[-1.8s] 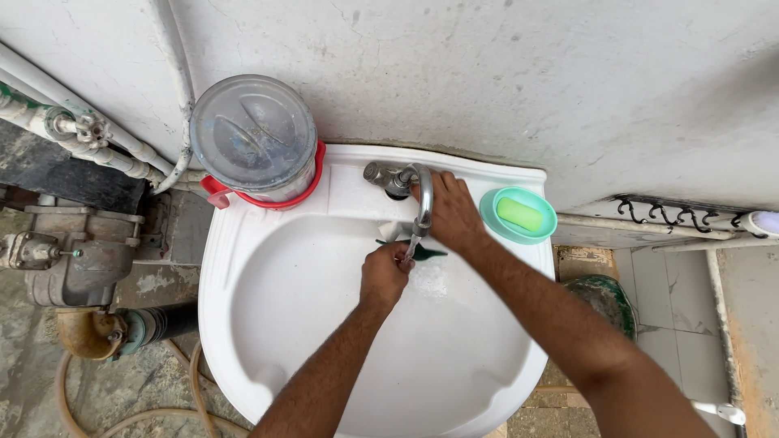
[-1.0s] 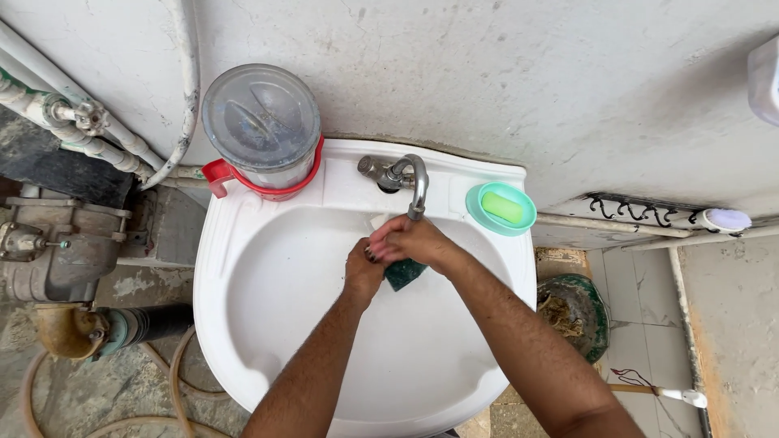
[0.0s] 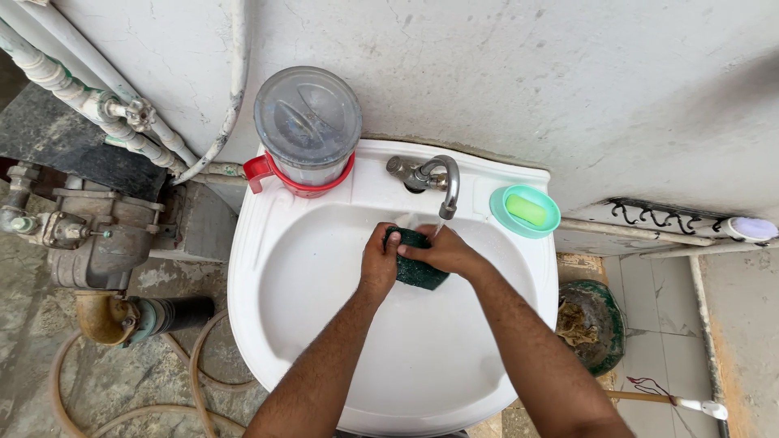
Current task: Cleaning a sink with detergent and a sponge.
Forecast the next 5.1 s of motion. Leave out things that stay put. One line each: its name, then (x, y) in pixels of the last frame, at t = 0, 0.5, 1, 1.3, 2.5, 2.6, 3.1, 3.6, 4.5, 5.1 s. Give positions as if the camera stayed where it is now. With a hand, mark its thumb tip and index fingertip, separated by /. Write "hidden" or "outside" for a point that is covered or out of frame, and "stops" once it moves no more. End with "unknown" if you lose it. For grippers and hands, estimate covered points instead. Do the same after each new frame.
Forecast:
dark green scouring sponge: (419, 262) (407, 261) (371, 263) (360, 271) (356, 300) (385, 290) (363, 298) (352, 264) (371, 256) (382, 253)
left hand: (397, 232)/(399, 232) (394, 239)/(394, 242) (379, 267)/(364, 253) (367, 279)/(351, 264) (288, 315)/(300, 306) (288, 315)/(300, 306) (291, 313)/(304, 303) (287, 314)/(301, 303) (283, 311)/(300, 297) (288, 307)/(305, 293)
right hand: (401, 244)/(414, 226) (417, 218)/(413, 223) (407, 187)/(383, 200) (383, 206)/(364, 211) (352, 328)/(360, 310) (375, 299)/(391, 293) (353, 291)/(366, 262) (334, 258)/(367, 238) (366, 244)/(387, 257) (375, 235)/(381, 254)

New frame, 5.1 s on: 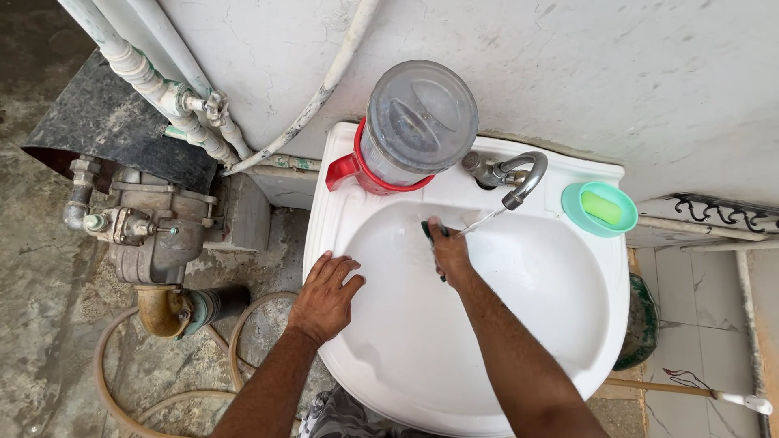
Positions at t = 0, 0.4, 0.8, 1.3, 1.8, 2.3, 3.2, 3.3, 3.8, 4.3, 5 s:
dark green scouring sponge: (432, 241) (440, 236) (455, 228) (463, 228) (453, 240) (419, 255) (384, 272) (389, 283) (386, 295) (392, 264) (362, 282)
left hand: (343, 295)/(361, 281) (341, 294)/(358, 281) (344, 292)/(360, 281) (479, 250)/(439, 192) (453, 256)/(438, 243) (404, 263)/(400, 243) (365, 279)/(360, 270) (367, 288)/(367, 278) (362, 300)/(370, 289) (385, 267)/(380, 252) (357, 285)/(348, 259)
right hand: (426, 222)/(430, 242) (429, 223)/(423, 225) (432, 216)/(431, 203) (466, 191)/(455, 193) (486, 180)/(471, 189) (461, 218)/(444, 219) (419, 254)/(402, 260) (454, 224)/(439, 225) (402, 244)/(393, 246) (455, 208)/(452, 208) (411, 260)/(408, 266)

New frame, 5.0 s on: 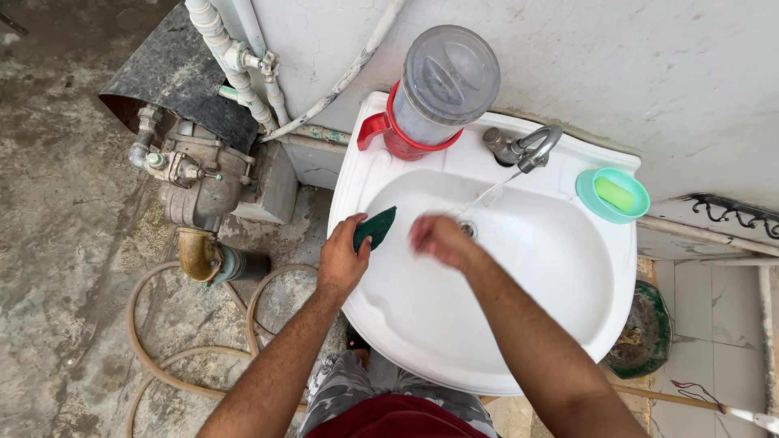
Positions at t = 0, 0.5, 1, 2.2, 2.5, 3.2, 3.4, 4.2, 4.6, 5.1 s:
dark green scouring sponge: (374, 227) (352, 225) (467, 221) (572, 165) (580, 158) stops
left hand: (369, 240)/(363, 215) (350, 229)/(339, 214) (460, 220)/(455, 201) (486, 191)/(475, 208) (500, 200)/(509, 158) (408, 256)/(410, 249) (367, 304)/(372, 291) (399, 291)/(403, 287) (402, 324)/(412, 312) (459, 216)/(463, 222)
right hand: (422, 227)/(418, 232) (490, 191)/(476, 187) (464, 202)/(462, 190) (546, 184)/(568, 181) (545, 190)/(547, 179) (464, 172)/(463, 185) (468, 167)/(469, 180) (416, 316)/(426, 331) (480, 180)/(481, 196) (427, 333)/(441, 310)

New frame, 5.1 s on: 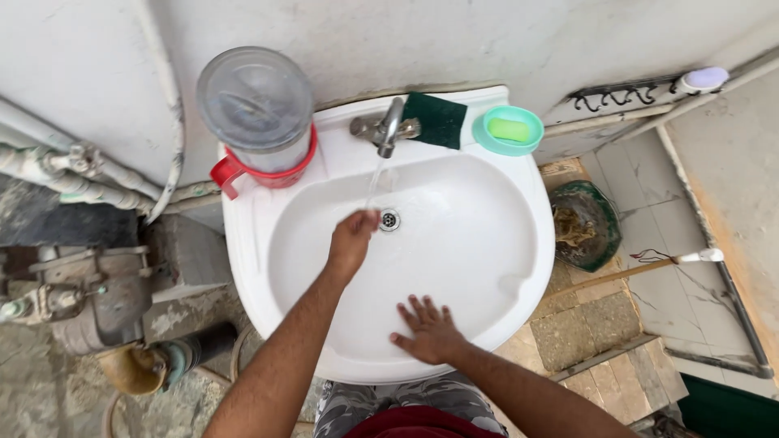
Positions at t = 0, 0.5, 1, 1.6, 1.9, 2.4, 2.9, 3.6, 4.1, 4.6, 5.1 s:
chrome faucet with curved spout: (394, 114) (394, 114) (394, 114) (390, 107) (410, 102) stops
left hand: (370, 211)/(379, 212) (397, 137)/(434, 147) (431, 139)/(452, 153) (415, 146)/(437, 157) (395, 168)/(418, 174) (261, 303)/(235, 271) (276, 289)/(263, 264) (297, 301)/(295, 267) (283, 300)/(276, 259) (281, 302)/(271, 260) (296, 282)/(270, 256)
right hand: (392, 330)/(401, 300) (366, 319)/(372, 287) (448, 226)/(454, 192) (385, 258)/(378, 236) (351, 253)/(355, 231) (316, 257)/(332, 222) (272, 288)/(281, 251) (286, 256)/(298, 222) (292, 253)/(306, 217) (323, 248)/(335, 217) (300, 213)/(325, 199)

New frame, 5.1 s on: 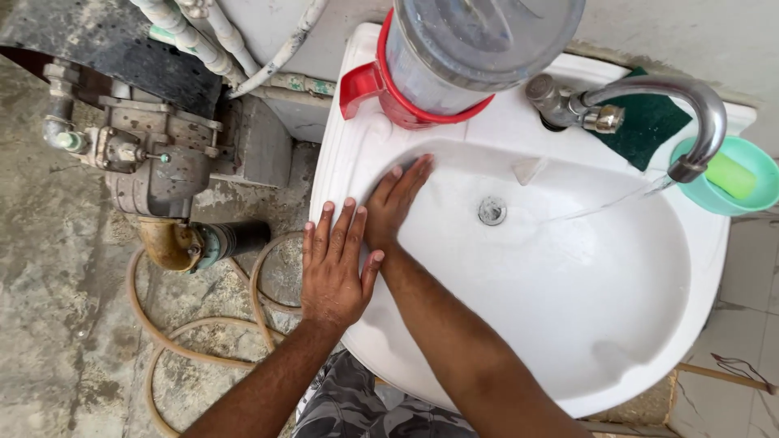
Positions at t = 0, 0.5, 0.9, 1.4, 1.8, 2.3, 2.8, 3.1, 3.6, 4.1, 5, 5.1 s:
chrome faucet with curved spout: (704, 101) (704, 101) (704, 101) (704, 101) (704, 101) (704, 101) (704, 101) (704, 101) (704, 101) (704, 101) (668, 113) (660, 112)
left hand: (378, 252)/(360, 209) (367, 252)/(359, 211) (364, 253)/(360, 212) (361, 254)/(361, 211) (359, 251)/(360, 209) (363, 263)/(368, 215) (359, 258)/(368, 212) (356, 261)/(362, 214) (354, 261)/(364, 216) (354, 260)/(365, 213) (359, 266)/(371, 225) (360, 267)/(369, 225)
right hand: (403, 165)/(433, 157) (495, 207)/(537, 200) (436, 224)/(449, 187) (415, 195)/(454, 187) (395, 263)/(416, 230) (527, 272)/(552, 244) (435, 341)/(445, 299) (508, 305)/(545, 278) (516, 240)/(554, 218) (409, 182)/(453, 169) (553, 141)/(516, 145) (535, 126)/(484, 140)

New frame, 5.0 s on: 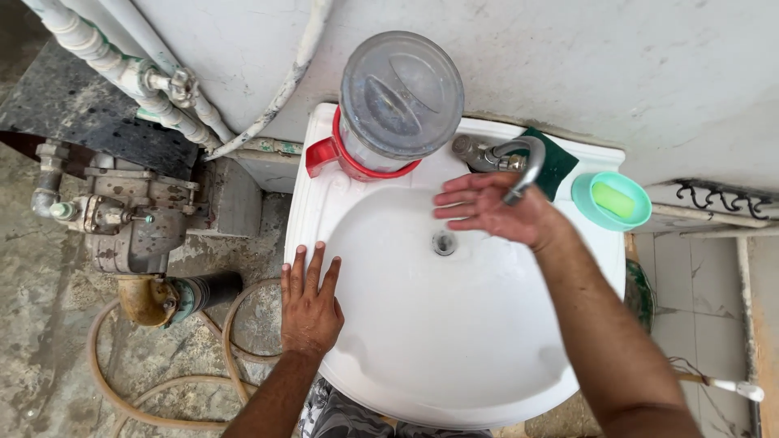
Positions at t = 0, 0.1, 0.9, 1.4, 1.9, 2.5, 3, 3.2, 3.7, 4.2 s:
chrome faucet with curved spout: (534, 155) (521, 153) (523, 167) stops
left hand: (326, 297)/(335, 258) (326, 298)/(333, 259) (323, 297)/(331, 261) (328, 295)/(335, 268) (329, 297)/(331, 274) (350, 295)/(350, 294) (347, 300)/(346, 305) (355, 305)/(355, 308) (358, 312)/(356, 308) (362, 313)/(358, 292)
right hand: (476, 178)/(450, 183) (458, 167)/(421, 179) (437, 176)/(414, 182) (429, 194)/(407, 193) (421, 214)/(401, 218) (436, 248)/(426, 261) (416, 256)/(433, 238) (379, 288)/(395, 254) (366, 262)/(390, 232) (356, 364)/(357, 320)

